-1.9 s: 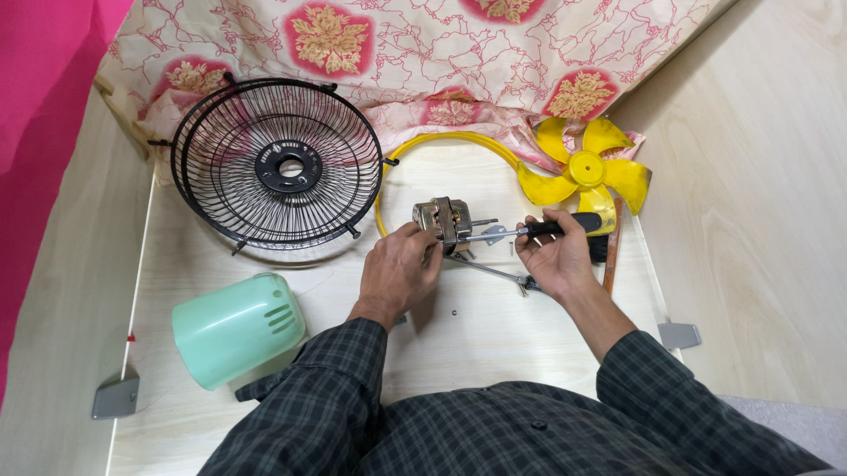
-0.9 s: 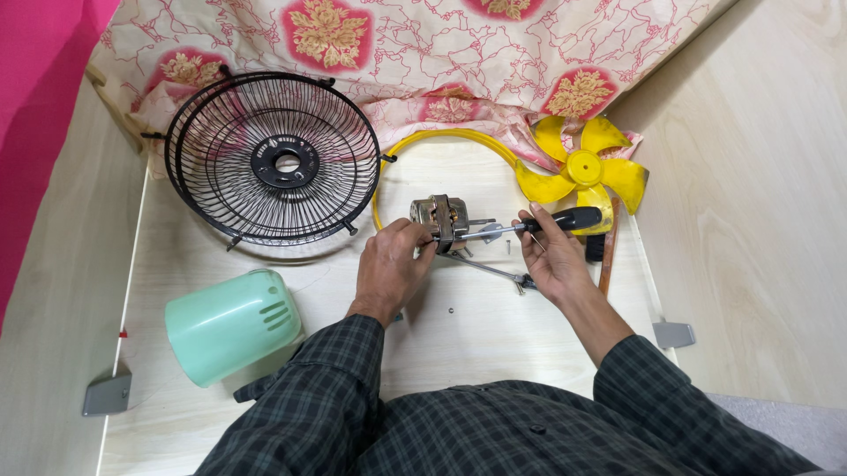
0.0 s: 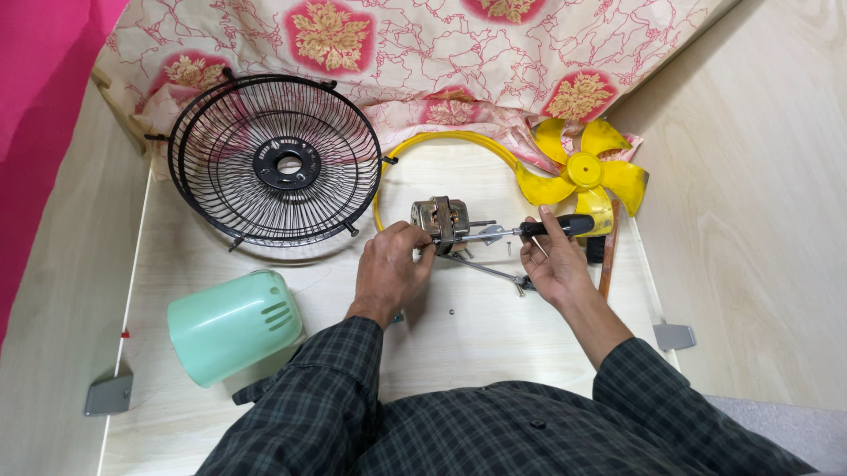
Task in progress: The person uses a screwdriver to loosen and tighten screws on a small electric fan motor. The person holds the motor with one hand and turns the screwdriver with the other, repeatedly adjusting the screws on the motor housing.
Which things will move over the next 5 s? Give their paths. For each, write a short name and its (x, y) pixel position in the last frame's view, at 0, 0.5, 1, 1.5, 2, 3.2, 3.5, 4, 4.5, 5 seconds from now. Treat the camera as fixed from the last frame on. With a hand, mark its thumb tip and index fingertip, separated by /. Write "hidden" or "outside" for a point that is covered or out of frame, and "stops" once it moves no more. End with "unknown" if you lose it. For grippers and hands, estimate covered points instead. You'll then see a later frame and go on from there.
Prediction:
black-handled screwdriver: (525, 230) (544, 242) (485, 228) (480, 227) (479, 226) (479, 225) (480, 226) (542, 213) (525, 228) (524, 228)
right hand: (543, 212)/(545, 218) (568, 195)/(564, 202) (451, 237)/(463, 248) (449, 238)/(461, 245) (447, 237)/(463, 247) (449, 237)/(463, 248) (448, 236)/(465, 247) (558, 171)/(554, 179) (560, 203)/(548, 211) (558, 205)/(546, 212)

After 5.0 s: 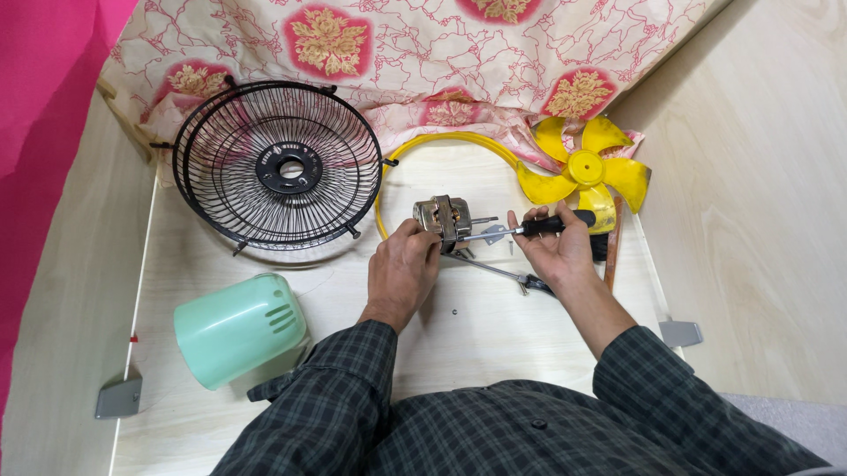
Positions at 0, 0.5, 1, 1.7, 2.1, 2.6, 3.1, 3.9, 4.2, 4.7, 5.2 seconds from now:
black-handled screwdriver: (527, 229) (529, 225) (524, 227) (523, 235) (522, 229) (524, 230) (526, 230) (524, 234) (547, 220) (492, 225) (487, 231)
right hand: (561, 205)/(549, 212) (563, 201)/(550, 208) (536, 214)/(542, 214) (543, 223)/(548, 216) (545, 219)/(548, 213) (548, 215)/(545, 213) (551, 211)/(550, 212) (553, 217)/(555, 213) (573, 181)/(578, 171) (459, 241)/(469, 240) (458, 238)/(466, 244)

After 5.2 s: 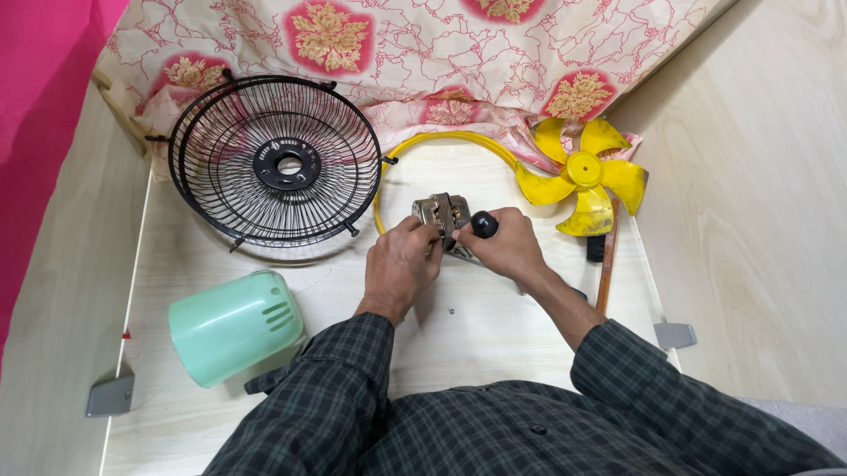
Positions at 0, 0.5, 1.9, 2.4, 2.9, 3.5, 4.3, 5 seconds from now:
left hand: (435, 248)/(435, 239) (438, 244)/(431, 246) (437, 246)/(435, 241) (438, 245)/(433, 243) (439, 245)/(434, 240) (440, 232)/(437, 240) stops

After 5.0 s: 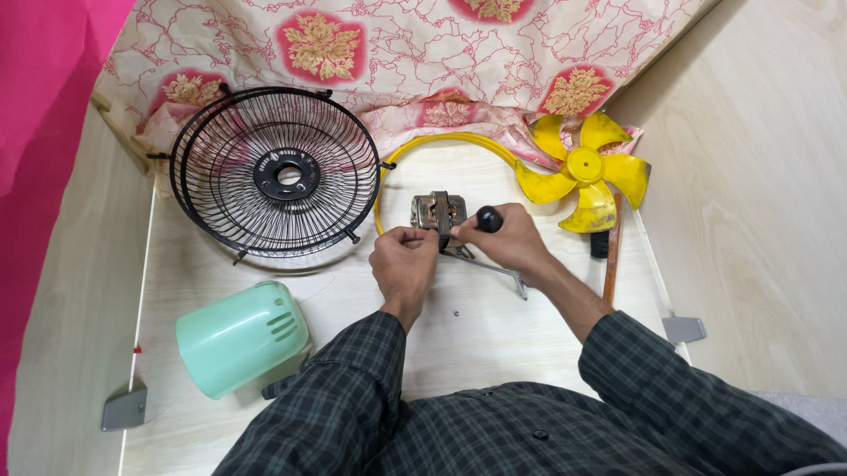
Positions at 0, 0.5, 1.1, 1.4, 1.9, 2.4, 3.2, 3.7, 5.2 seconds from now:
black-handled screwdriver: (490, 223) (544, 214) (517, 223) (517, 226) (516, 229) (516, 227) (516, 228) (519, 218) (521, 222)
right hand: (458, 231)/(463, 234) (589, 185)/(594, 178) (563, 203)/(561, 205) (563, 208)/(562, 211) (562, 209)/(559, 212) (562, 211)/(559, 213) (559, 213)/(547, 214) (546, 204)/(548, 208) (541, 205)/(541, 207)

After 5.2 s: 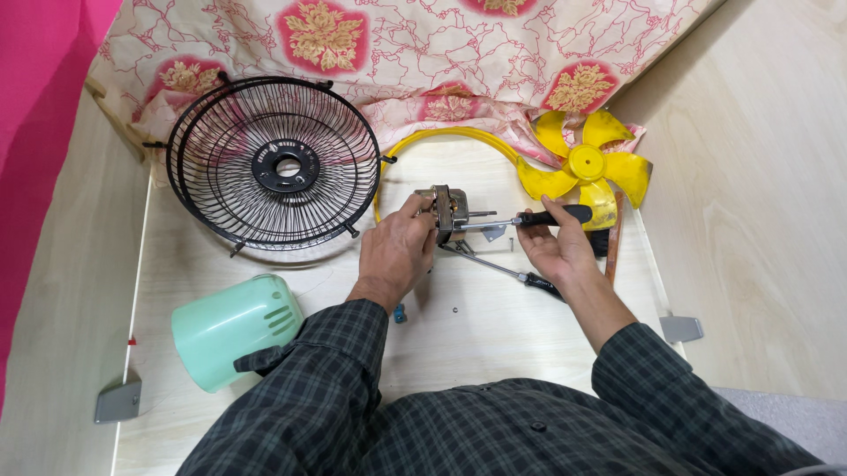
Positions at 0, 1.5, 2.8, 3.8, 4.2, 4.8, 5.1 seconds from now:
black-handled screwdriver: (524, 219) (486, 221) (482, 213) (481, 209) (480, 210) (480, 210) (515, 221)
right hand: (544, 202)/(545, 205) (447, 226)/(456, 221) (447, 225)/(458, 218) (448, 226)/(459, 219) (448, 226)/(458, 219) (449, 225)/(459, 218) (520, 175)/(526, 154)

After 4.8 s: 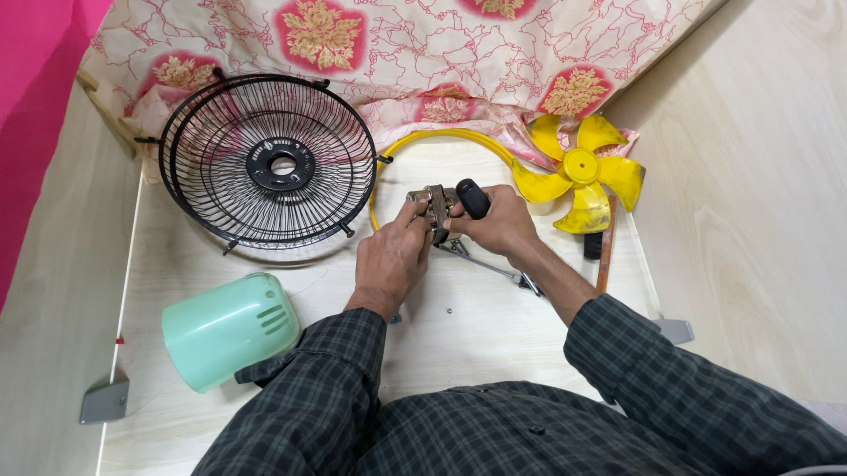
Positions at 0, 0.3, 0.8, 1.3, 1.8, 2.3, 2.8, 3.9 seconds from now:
black-handled screwdriver: (479, 212) (514, 223) (530, 212) (523, 214) (520, 217) (510, 231) (520, 220) (522, 217)
right hand: (448, 227)/(458, 220) (520, 177)/(526, 156) (563, 196)/(592, 195) (557, 199)/(581, 203) (553, 204)/(580, 204) (550, 220)/(564, 218) (566, 212)/(569, 206) (569, 208)/(583, 206)

